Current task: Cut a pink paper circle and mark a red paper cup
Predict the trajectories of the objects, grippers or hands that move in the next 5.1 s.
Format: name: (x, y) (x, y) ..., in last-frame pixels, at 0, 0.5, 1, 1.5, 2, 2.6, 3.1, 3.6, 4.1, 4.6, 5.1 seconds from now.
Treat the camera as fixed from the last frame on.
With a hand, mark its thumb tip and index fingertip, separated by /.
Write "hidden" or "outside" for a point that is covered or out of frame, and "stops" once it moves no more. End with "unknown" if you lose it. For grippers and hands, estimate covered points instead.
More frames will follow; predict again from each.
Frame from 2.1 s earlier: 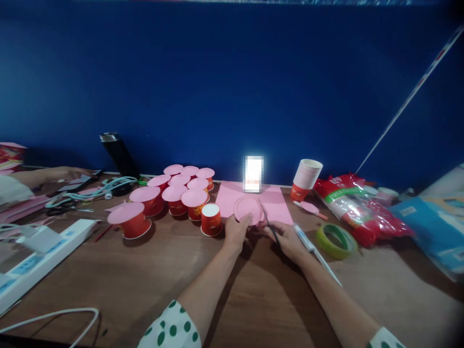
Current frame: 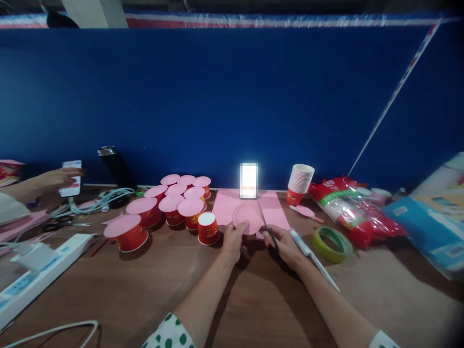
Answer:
pink paper circle: (247, 218) (247, 219) (246, 218) (245, 218) (244, 219) (246, 220) (241, 214) (242, 210) (261, 222) (266, 223) (255, 218)
black-handled scissors: (267, 228) (266, 228) (266, 228) (265, 228) (266, 229) (267, 228) (277, 224) (271, 227) (257, 247) (256, 263) (254, 267)
pink paper offcut strip: (260, 235) (260, 235) (259, 234) (259, 235) (259, 235) (260, 236) (261, 233) (227, 231) stops
left hand: (249, 220)/(247, 223) (250, 220)/(248, 223) (249, 220)/(247, 222) (248, 220)/(247, 221) (248, 220)/(247, 221) (249, 221)/(248, 225) (245, 219)/(243, 222) (239, 218)/(240, 215) (247, 228)/(252, 214) (249, 230)/(255, 219) (247, 221)/(246, 221)
right hand: (263, 233)/(259, 230) (263, 233)/(259, 231) (263, 233)/(258, 231) (262, 233)/(259, 232) (262, 234)/(259, 232) (263, 232)/(260, 233) (269, 225)/(278, 221) (268, 231)/(277, 235) (264, 258)/(260, 248) (266, 272)/(259, 262) (268, 277)/(259, 265)

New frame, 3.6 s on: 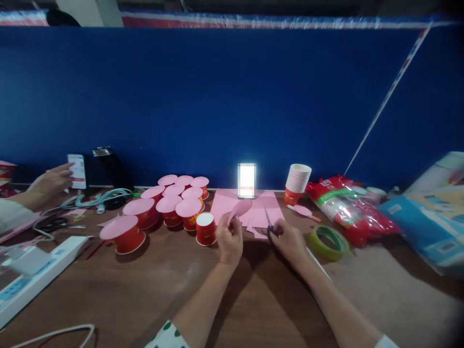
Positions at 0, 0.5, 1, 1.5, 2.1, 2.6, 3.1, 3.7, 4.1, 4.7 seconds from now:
pink paper circle: (240, 210) (260, 222) (265, 223) (254, 218) (261, 240) stops
black-handled scissors: (270, 226) (256, 247) (256, 262) (254, 266) (256, 273) stops
pink paper scrap: (302, 211) (302, 211) (302, 211) (302, 211) (302, 211) (301, 207) (258, 227) (258, 233) (252, 233) (256, 232)
left hand: (237, 218)/(238, 215) (246, 228)/(250, 214) (247, 230)/(253, 219) (245, 221)/(244, 221) (250, 228)/(242, 213) (253, 229)/(249, 215) (251, 225)/(253, 219) (257, 231)/(259, 241) (250, 224)/(255, 229) (251, 223)/(256, 236)
right hand: (266, 231)/(275, 234) (263, 258)/(259, 248) (265, 272)/(258, 262) (267, 277)/(258, 264) (279, 218)/(280, 217) (297, 205)/(300, 207) (263, 226)/(260, 218) (261, 235)/(261, 240) (256, 238)/(253, 245) (260, 230)/(261, 232)

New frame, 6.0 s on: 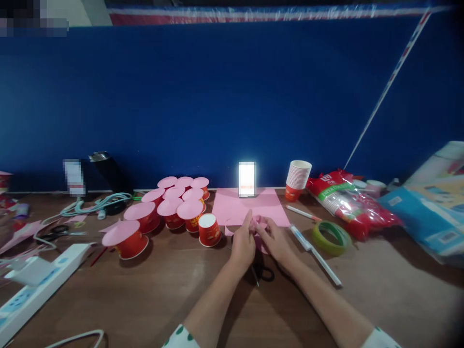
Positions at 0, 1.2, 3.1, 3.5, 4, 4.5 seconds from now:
pink paper circle: (262, 245) (262, 245) (262, 245) (262, 245) (269, 238) (268, 230)
pink paper scrap: (256, 223) hidden hidden (307, 209) (318, 213) (318, 213)
pink paper offcut strip: (229, 232) (240, 225) hidden hidden hidden hidden
left hand: (254, 229)/(254, 212) (236, 223)/(226, 210) (235, 220)/(230, 208) (235, 219)/(230, 208) (260, 235)/(257, 221) (255, 229)/(256, 227)
right hand: (258, 226)/(257, 221) (246, 228)/(246, 223) (312, 201)/(315, 206) (305, 199)/(301, 196) (270, 248)/(267, 224) (275, 225)/(277, 215)

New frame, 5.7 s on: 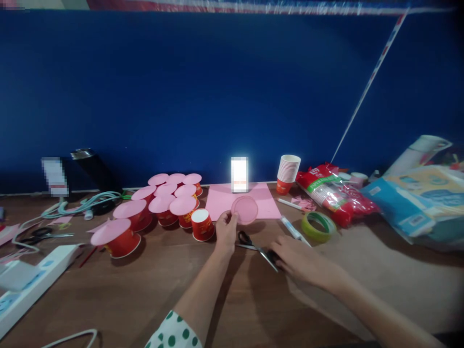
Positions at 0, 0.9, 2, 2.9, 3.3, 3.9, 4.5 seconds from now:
pink paper circle: (244, 210) (253, 215) (246, 214) (247, 213) (244, 210) (243, 207) (241, 206)
black-handled scissors: (259, 249) (258, 220) (259, 228) (259, 228) (262, 225) stops
left hand: (238, 212)/(237, 211) (250, 220)/(248, 217) (241, 216)/(230, 207) (244, 216)/(240, 212) (243, 215)/(239, 212) stops
right hand: (279, 256)/(274, 258) (261, 225)/(253, 221) (256, 236)/(256, 232) (260, 237)/(250, 222) (266, 233)/(255, 224) (263, 233)/(257, 220) (258, 231)/(257, 223)

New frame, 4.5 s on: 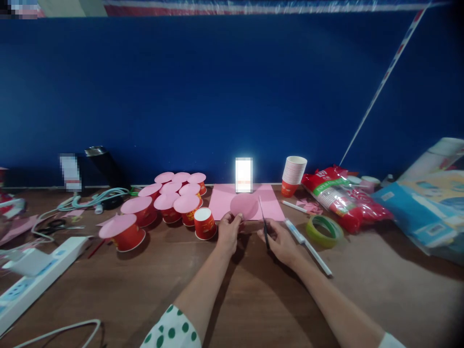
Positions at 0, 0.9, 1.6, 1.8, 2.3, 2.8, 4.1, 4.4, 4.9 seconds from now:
right hand: (261, 232)/(259, 225) (258, 235)/(255, 226) (260, 234)/(256, 223) (259, 236)/(255, 223) (258, 236)/(255, 224) (264, 229)/(269, 234) (260, 232)/(266, 226) (258, 237)/(258, 226) (256, 240)/(255, 229)

